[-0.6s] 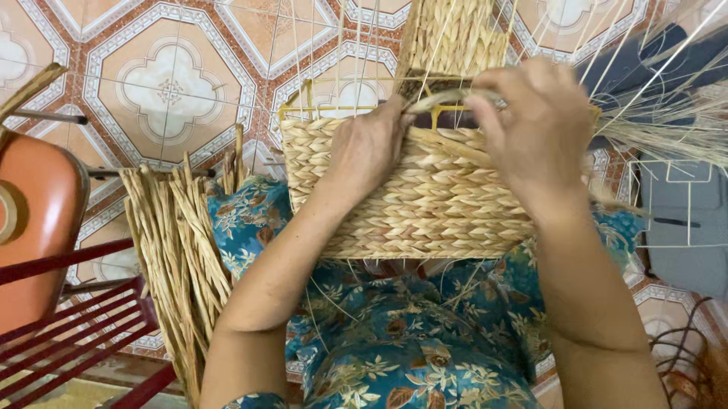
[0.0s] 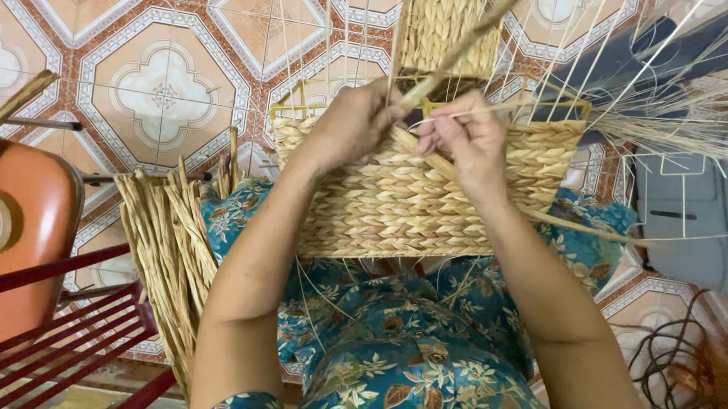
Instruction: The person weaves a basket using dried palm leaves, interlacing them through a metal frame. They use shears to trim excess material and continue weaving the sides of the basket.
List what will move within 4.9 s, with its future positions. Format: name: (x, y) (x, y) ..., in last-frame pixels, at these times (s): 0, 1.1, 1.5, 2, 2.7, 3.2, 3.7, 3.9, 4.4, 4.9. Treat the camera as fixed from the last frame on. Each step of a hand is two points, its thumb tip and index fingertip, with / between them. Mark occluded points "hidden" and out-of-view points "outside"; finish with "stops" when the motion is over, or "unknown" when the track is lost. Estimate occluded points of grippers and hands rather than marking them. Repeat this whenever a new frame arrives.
long tan dried leaf strand: (526, 211) (477, 172) (496, 60) (434, 42) (344, 37) (339, 41) (353, 66) (371, 67) (456, 104) (472, 119)
greenish dried leaf strand: (457, 52) (528, 134) (495, 151) (454, 172) (454, 198) (451, 201) (455, 201) (453, 199) (455, 198) (463, 202)
left hand: (401, 111)/(395, 110) (415, 109)/(408, 98) (418, 159)/(407, 151) (417, 147)/(414, 116) (424, 133)/(421, 111) (420, 120)/(408, 105) (410, 119)/(399, 104) (409, 117)/(400, 102) (411, 118)/(398, 86) (419, 121)/(399, 78)
right hand: (438, 113)/(433, 111) (460, 172)/(465, 151) (451, 116)/(456, 101) (435, 129)/(426, 114) (438, 104)/(446, 101) (452, 107)/(460, 104) (455, 100)/(462, 102) (456, 104)/(464, 101) (483, 101)/(495, 99) (507, 103)/(504, 106)

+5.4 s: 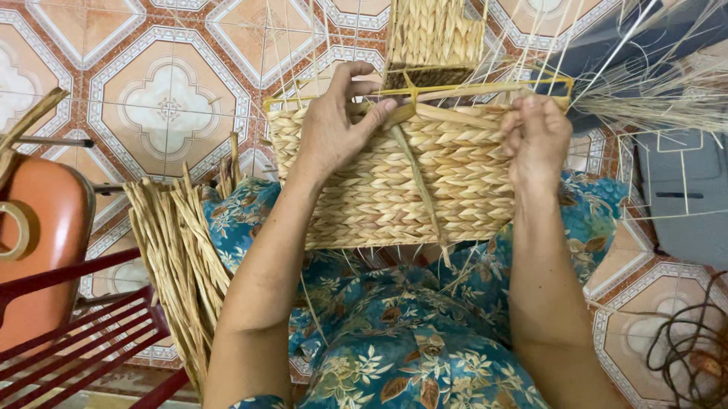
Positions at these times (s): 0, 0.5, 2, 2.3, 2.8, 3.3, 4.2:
long tan dried leaf strand: (489, 119) (539, 102) (553, 125) (551, 123) (551, 118) (550, 119) (556, 119)
greenish dried leaf strand: (423, 193) (452, 173) (452, 173) (452, 173) (452, 173) (452, 173) (458, 166)
left hand: (392, 104)/(366, 68) (383, 105)/(382, 84) (393, 107)/(386, 112) (377, 98)/(376, 83) (375, 104)/(366, 104) (353, 107)/(346, 108) (393, 129)/(408, 103)
right hand: (518, 99)/(508, 107) (590, 68)/(578, 74) (612, 124)/(604, 118) (602, 120)/(593, 120) (594, 115)/(584, 117) (589, 115)/(582, 114) (478, 177)/(484, 168)

